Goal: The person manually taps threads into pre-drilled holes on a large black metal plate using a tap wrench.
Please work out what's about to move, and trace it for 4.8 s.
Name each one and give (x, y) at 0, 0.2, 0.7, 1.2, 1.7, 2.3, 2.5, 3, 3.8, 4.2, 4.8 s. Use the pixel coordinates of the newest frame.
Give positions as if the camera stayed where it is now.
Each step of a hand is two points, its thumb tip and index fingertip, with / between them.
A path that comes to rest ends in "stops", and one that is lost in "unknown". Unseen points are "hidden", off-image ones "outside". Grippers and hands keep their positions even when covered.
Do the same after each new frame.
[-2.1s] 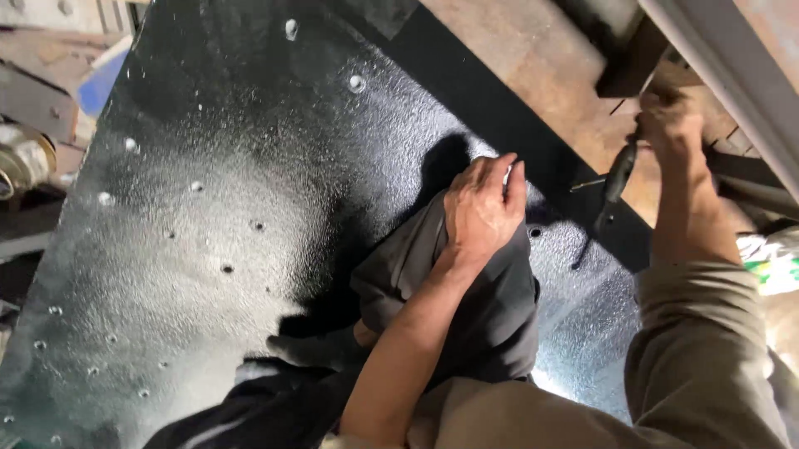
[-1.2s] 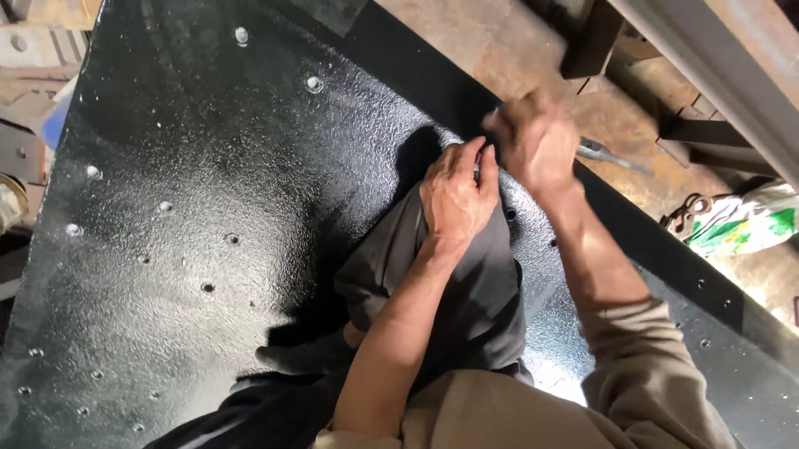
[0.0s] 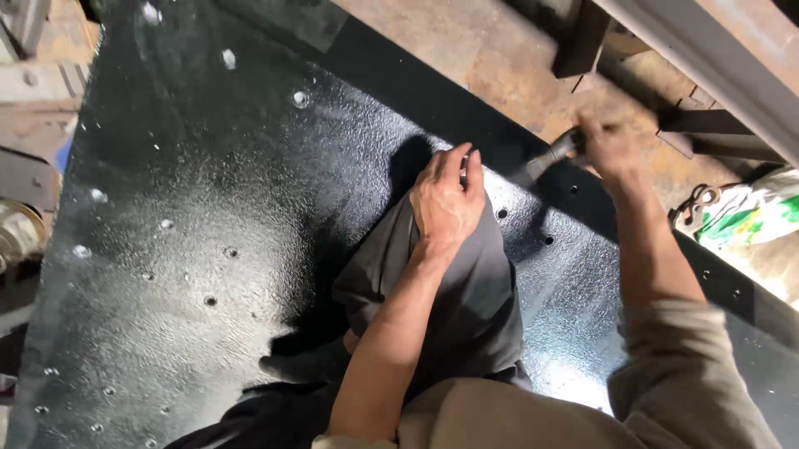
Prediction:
metal tap wrench with tap: (568, 146) (553, 143) (576, 165) (572, 151) (571, 143) (555, 148) (552, 153) (550, 144) (571, 151) (565, 156) (562, 157)
left hand: (476, 154)/(469, 145) (472, 155)/(465, 146) (482, 158)/(474, 150) (480, 163)/(472, 155) (482, 169)/(473, 157) (211, 89)/(149, 6) (301, 122)/(266, 31) (392, 195)/(378, 156) (453, 246)/(451, 222) (486, 127)/(486, 101) (539, 165)/(537, 165)
right hand: (590, 111)/(581, 133) (524, 138)/(536, 124) (554, 142)/(572, 111) (572, 166)/(609, 129) (548, 147)/(575, 108) (553, 158)/(546, 133) (540, 142)/(595, 124) (551, 152)/(534, 138) (564, 156)/(612, 123) (582, 172)/(558, 148) (582, 139)/(626, 136)

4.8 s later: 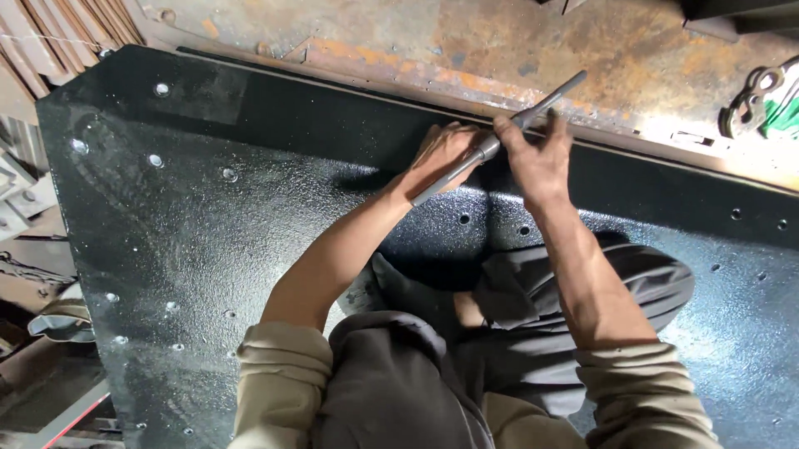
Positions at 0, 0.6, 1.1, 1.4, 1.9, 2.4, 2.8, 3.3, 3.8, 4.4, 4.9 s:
metal tap wrench with tap: (497, 140) (495, 138) (499, 134) (506, 136) (528, 135) (584, 150) (564, 154) (566, 142) (562, 181) (554, 155) (563, 154)
left hand: (479, 151)/(478, 150) (497, 159)/(490, 144) (492, 155)/(488, 145) (490, 154)/(484, 153) (527, 160)/(518, 142) (503, 145)/(508, 131) (477, 158)/(480, 141) (504, 220)/(484, 181) (559, 246)/(556, 231) (483, 213)/(496, 183) (554, 132)/(529, 77)
right hand: (503, 121)/(557, 99) (505, 143)/(476, 126) (516, 124)/(552, 101) (502, 123)/(565, 74) (521, 141)/(510, 125) (571, 160)/(579, 144) (566, 160)/(555, 144) (558, 144)/(564, 123) (554, 145)/(570, 121) (552, 168)/(553, 161) (556, 169)/(553, 153)

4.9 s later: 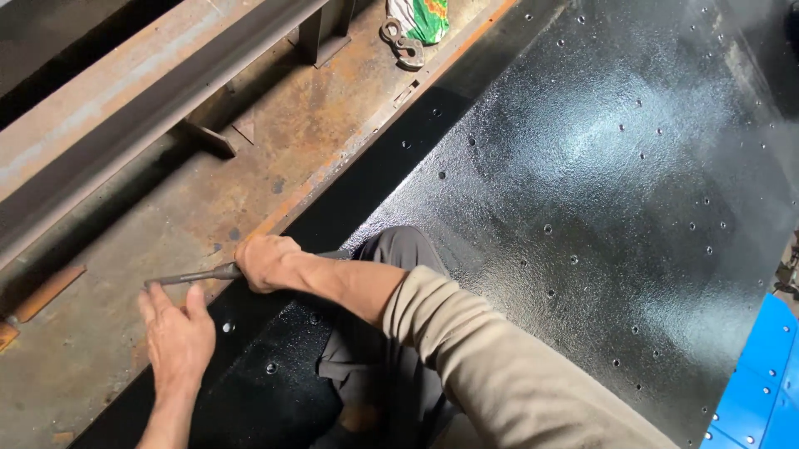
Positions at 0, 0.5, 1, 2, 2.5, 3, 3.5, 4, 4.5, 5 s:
metal tap wrench with tap: (245, 268) (252, 276) (249, 269) (257, 263) (249, 264) (228, 253) (240, 274) (249, 269) (253, 267) (253, 283)
left hand: (196, 286)/(148, 282) (240, 251)/(241, 279) (257, 255)/(234, 244) (264, 272)/(269, 239) (270, 199)/(242, 188) (269, 338)/(255, 304) (280, 181)/(282, 189) (192, 356)/(177, 364) (365, 242)/(339, 249) (209, 228)/(204, 240)
right hand: (258, 275)/(250, 267) (243, 300)/(254, 301) (276, 232)/(244, 210) (313, 261)/(294, 241) (224, 324)/(224, 334) (251, 330)/(232, 337) (270, 448)/(254, 439) (415, 177)/(422, 156) stops

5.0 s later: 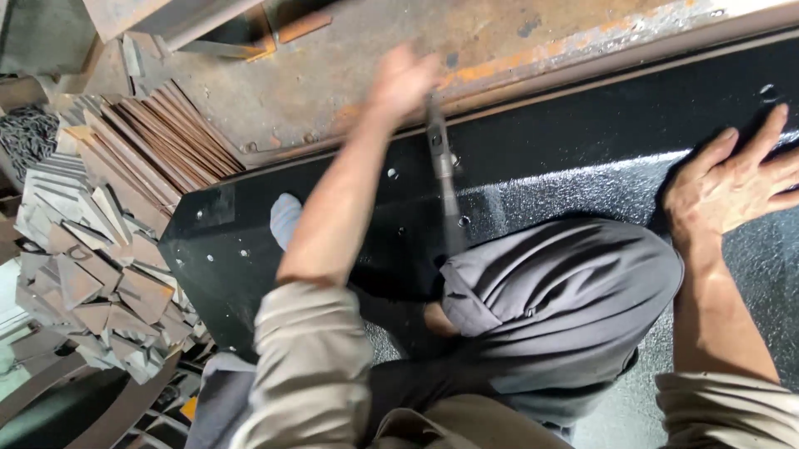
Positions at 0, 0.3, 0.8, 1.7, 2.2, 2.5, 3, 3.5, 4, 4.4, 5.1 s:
metal tap wrench with tap: (438, 143) (448, 145) (441, 145) (453, 136) (442, 142) (453, 139) (451, 146) (445, 148) (440, 150) (441, 138) (446, 139)
left hand: (435, 59)/(423, 67) (508, 258)/(497, 247) (457, 43)/(459, 48) (438, 45)/(440, 56) (418, 226)/(430, 210) (365, 149)/(363, 138) (481, 20)/(485, 44) (585, 58)/(575, 71) (400, 55)/(404, 65) (461, 242)/(443, 249) (480, 201)/(461, 223)
right hand: (721, 152)/(780, 118) (731, 145)/(792, 110) (727, 133)/(782, 105) (546, 176)/(538, 131) (560, 167)/(559, 118) (558, 167)/(562, 122) (548, 166)/(550, 117) (560, 163)/(568, 114) (568, 152)/(580, 109) (567, 144)/(578, 104) (573, 134)/(583, 103)

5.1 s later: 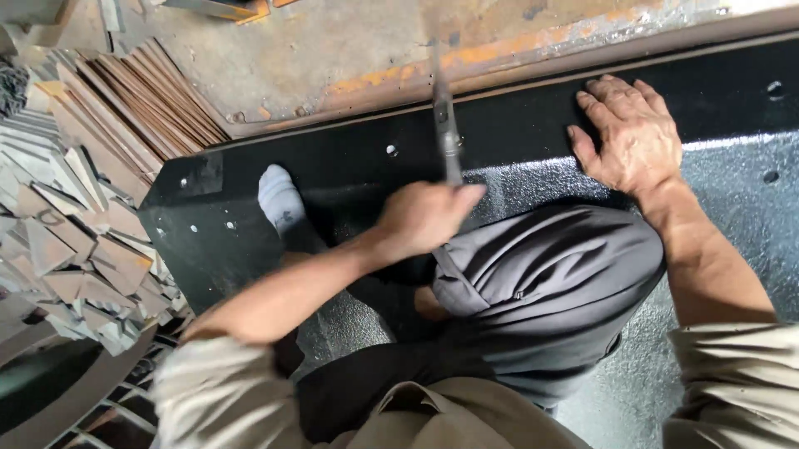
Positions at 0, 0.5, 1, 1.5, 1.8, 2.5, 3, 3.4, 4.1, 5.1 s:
metal tap wrench with tap: (446, 127) (447, 128) (445, 119) (448, 121) (450, 120) (450, 118) (455, 114) (442, 124) (427, 120) (424, 121)
left hand: (475, 192)/(454, 213) (455, 90)/(442, 88) (522, 148)/(514, 109) (395, 99)/(397, 72) (496, 150)/(502, 121) (405, 136)/(391, 116) (512, 119)/(491, 122) (428, 69)/(423, 43) (395, 163)/(425, 124) (404, 115)/(416, 91)
right hand: (571, 130)/(583, 100) (576, 133)/(589, 104) (578, 131)/(589, 96) (579, 134)/(591, 97) (579, 132)/(589, 99) (581, 134)/(592, 100) (582, 134)/(592, 100) (584, 135)/(595, 101) (583, 143)/(596, 105) (582, 144)/(593, 106)

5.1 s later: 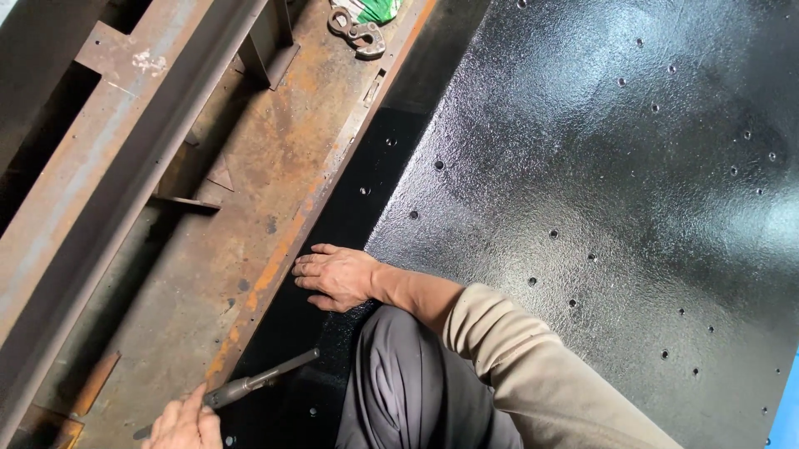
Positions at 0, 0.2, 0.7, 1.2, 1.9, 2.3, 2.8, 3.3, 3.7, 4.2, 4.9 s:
metal tap wrench with tap: (227, 393) (228, 388) (245, 391) (208, 401) (206, 397) (223, 400) (198, 421) outside (298, 446) (289, 442) outside
left hand: (205, 410)/(200, 385) (219, 402)/(213, 369) (230, 381)/(243, 378) (220, 391)/(163, 378) (220, 386)/(222, 403) (221, 370)/(227, 379) (185, 406)/(204, 405) (308, 441)/(292, 442) (313, 437)/(296, 444) (306, 440)/(285, 436) (308, 448)/(298, 432)
right hand: (316, 303)/(298, 282) (316, 304)/(299, 283) (314, 305)/(295, 287) (302, 306)/(287, 286) (303, 302)/(293, 284) (303, 303)/(293, 284) (306, 304)/(297, 285) (435, 326)/(435, 285) (457, 316)/(456, 287) (463, 306)/(457, 291) outside/(314, 439)

